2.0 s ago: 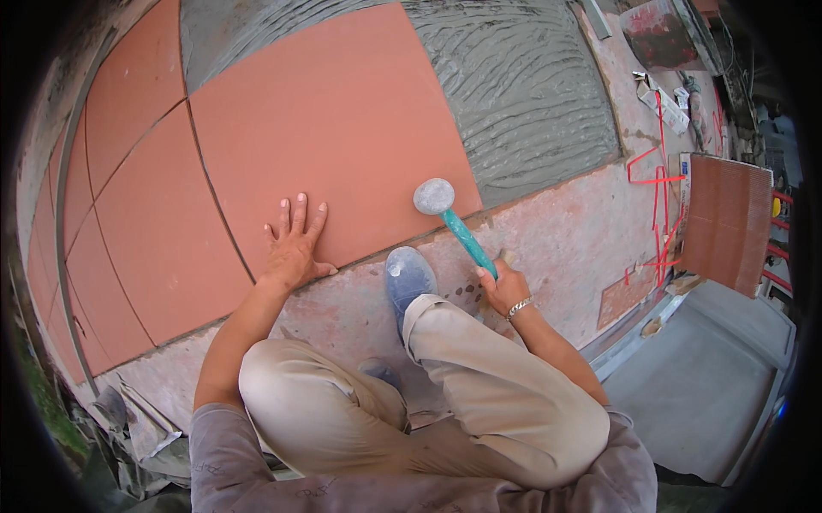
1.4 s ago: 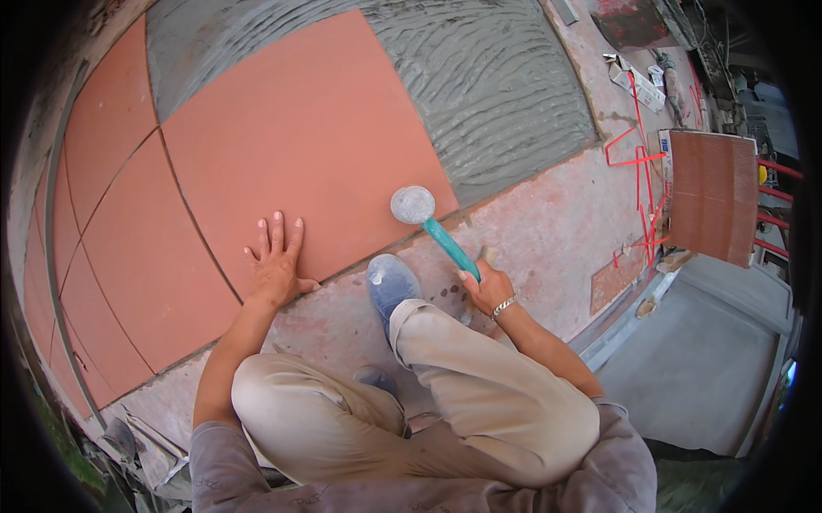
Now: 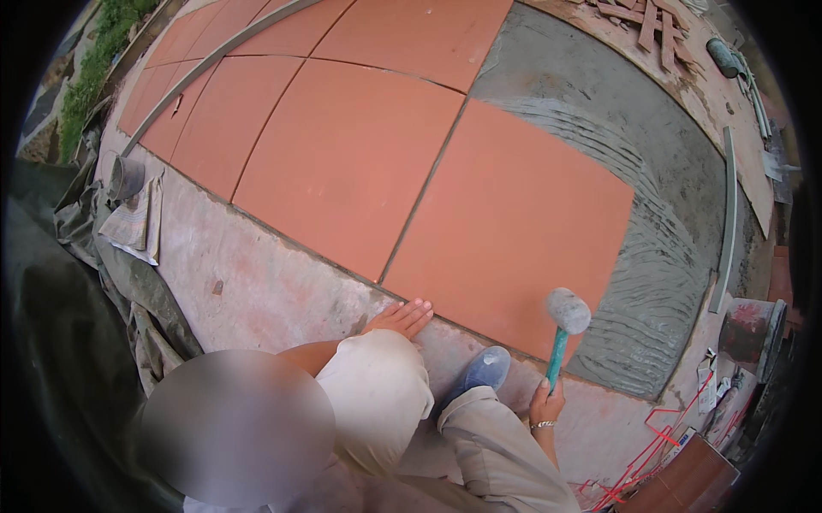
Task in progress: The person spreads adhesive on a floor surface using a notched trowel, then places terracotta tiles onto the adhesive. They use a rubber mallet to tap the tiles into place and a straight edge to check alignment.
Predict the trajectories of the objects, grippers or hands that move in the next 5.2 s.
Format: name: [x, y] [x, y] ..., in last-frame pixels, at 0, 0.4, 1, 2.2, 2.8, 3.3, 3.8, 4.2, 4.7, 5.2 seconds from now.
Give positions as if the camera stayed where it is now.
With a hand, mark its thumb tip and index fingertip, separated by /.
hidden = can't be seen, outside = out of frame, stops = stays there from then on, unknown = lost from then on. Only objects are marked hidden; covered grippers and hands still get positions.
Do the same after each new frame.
rubber mallet with teal handle: [561, 336] [589, 302] [531, 254] [536, 321] [539, 339] [534, 344] [536, 350] [550, 359] [558, 346] [555, 346]
right hand: [545, 380]/[544, 384] [571, 348]/[569, 353] [528, 302]/[533, 310] [528, 373]/[530, 379] [526, 388]/[526, 395] [524, 391]/[523, 398] [525, 394]/[524, 401] [532, 397]/[533, 402] [542, 388]/[544, 396] [537, 392]/[540, 398]

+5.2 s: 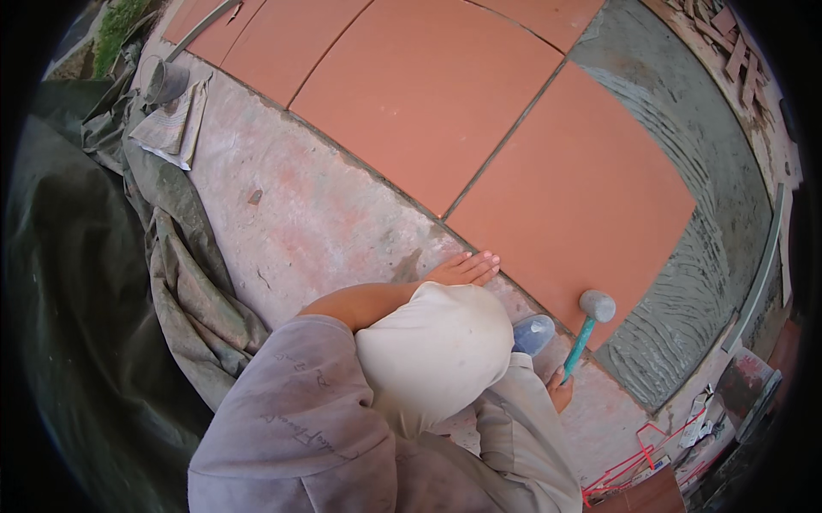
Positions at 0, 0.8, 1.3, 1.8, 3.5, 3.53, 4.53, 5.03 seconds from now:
rubber mallet with teal handle: [587, 328] [582, 326] [583, 296] [589, 293] [547, 457] stops
notched trowel with wooden handle: hidden hidden hidden hidden [578, 492] [589, 497] [701, 249] [688, 268]
left hand: [476, 295]/[494, 267] [486, 290]/[514, 250] [506, 279]/[543, 232] [507, 280]/[543, 232] [520, 254]/[525, 224] [519, 254]/[523, 225] [570, 283]/[575, 233] [572, 289]/[576, 235]
right hand: [561, 370]/[559, 377] [556, 366]/[556, 374] [564, 341]/[566, 346] [568, 336]/[572, 342] [541, 504]/[554, 507] [553, 504]/[566, 508] [687, 273]/[689, 273] [671, 296]/[676, 295]

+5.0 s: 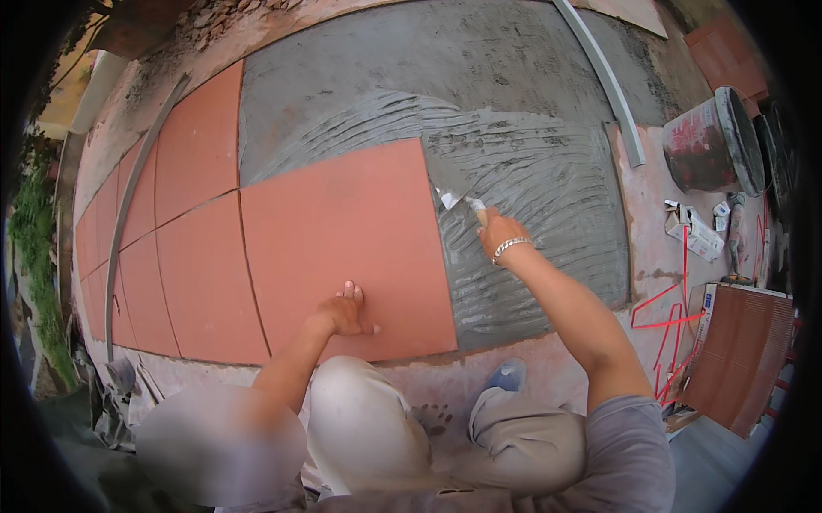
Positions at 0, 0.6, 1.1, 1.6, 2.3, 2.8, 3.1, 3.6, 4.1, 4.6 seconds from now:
notched trowel with wooden handle: [460, 199] [488, 346] [510, 367] [494, 328] [559, 298] [505, 294] [582, 293] [588, 312] [572, 260] [547, 163]
right hand: [482, 232]/[493, 220] [504, 378]/[516, 353] [526, 400]/[539, 378] [483, 358]/[493, 355] [549, 324]/[557, 325] [503, 327]/[513, 322] [564, 307]/[569, 312] [576, 302]/[570, 305] [562, 239]/[555, 248] [529, 158]/[528, 167]

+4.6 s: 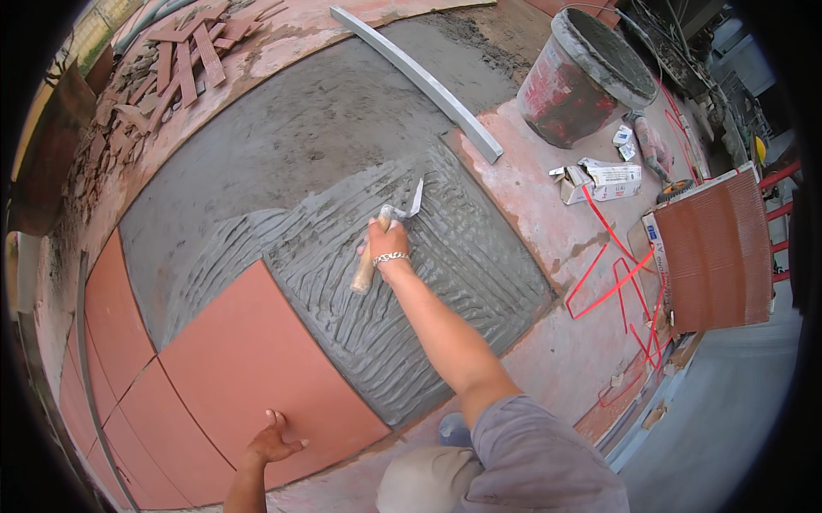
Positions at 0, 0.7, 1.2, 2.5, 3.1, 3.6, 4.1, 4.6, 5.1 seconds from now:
notched trowel with wooden handle: [396, 214] [469, 206] [450, 214] [316, 275] [348, 260] [424, 312] [408, 373] [391, 326] [463, 271]
right hand: [373, 221]/[379, 228] [459, 219]/[471, 218] [433, 233]/[448, 231] [312, 307]/[328, 298] [345, 283]/[357, 287] [433, 347]/[441, 333] [412, 402]/[421, 386] [391, 360]/[404, 348] [454, 300]/[467, 300]

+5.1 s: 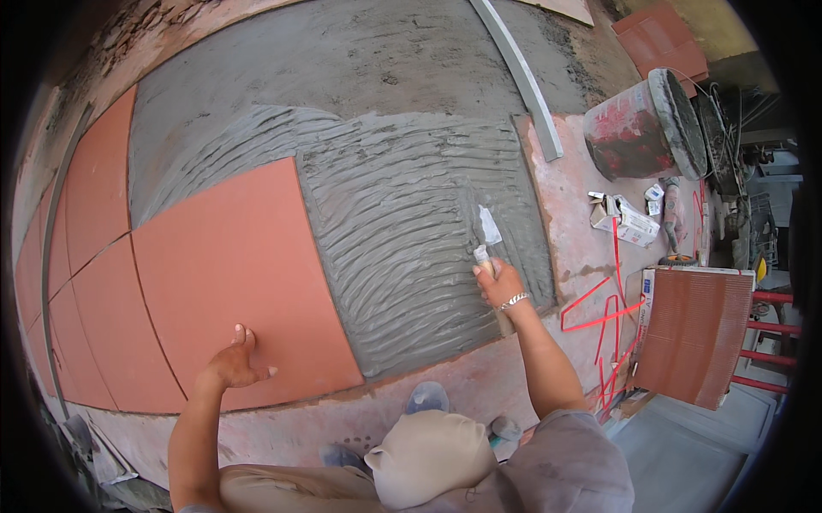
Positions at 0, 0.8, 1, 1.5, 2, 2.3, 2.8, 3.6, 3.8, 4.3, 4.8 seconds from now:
notched trowel with wooden handle: [484, 246] [484, 169] [495, 181] [557, 395] [528, 435] [539, 439] [546, 437] stops
square terracotta tile: [692, 335] [692, 335] [692, 335] [692, 335] [692, 335] [692, 335] [692, 335] [689, 338] [688, 342] [672, 340] [710, 373]
left hand: [274, 375]/[244, 331] [274, 373]/[245, 330] [273, 370]/[244, 328] [257, 362]/[238, 320] [253, 357]/[238, 320] [284, 381]/[258, 339] outside/[242, 466] [664, 450]/[627, 440] [679, 443]/[647, 433] [676, 447]/[639, 440] [754, 379]/[716, 393]
right hand: [473, 270]/[481, 275] [475, 195]/[488, 194] [481, 206]/[494, 205] [550, 389]/[548, 397] [522, 433]/[521, 442] [519, 447]/[533, 447] outside/[565, 510] [715, 357]/[729, 353] [716, 361]/[726, 357] [709, 373]/[707, 370] [752, 420]/[753, 405]

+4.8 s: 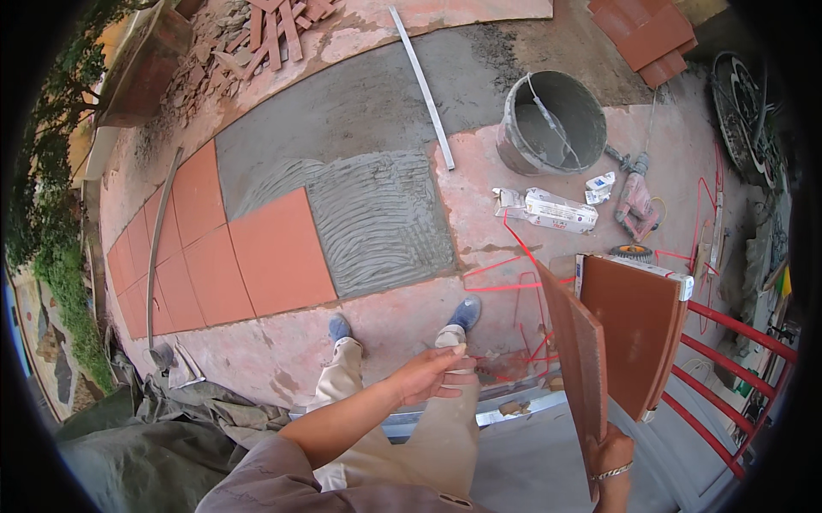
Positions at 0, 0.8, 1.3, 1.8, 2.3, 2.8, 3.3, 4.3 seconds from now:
square terracotta tile: [578, 366] [338, 345] [305, 269] [351, 234] [380, 224] [383, 216] stops
left hand: [458, 347]/[467, 352] [252, 371]/[265, 357] [274, 367]/[278, 345] [271, 260]/[284, 259] [307, 240]/[319, 244] [314, 235]/[325, 237] [315, 234]/[327, 237] [326, 237]/[327, 245]
right hand: [589, 444]/[601, 427] [393, 405]/[386, 391] [398, 322]/[382, 327] [424, 287]/[415, 287] [426, 276]/[425, 279] [426, 268]/[430, 271] [426, 266]/[431, 269] [422, 270]/[419, 282]

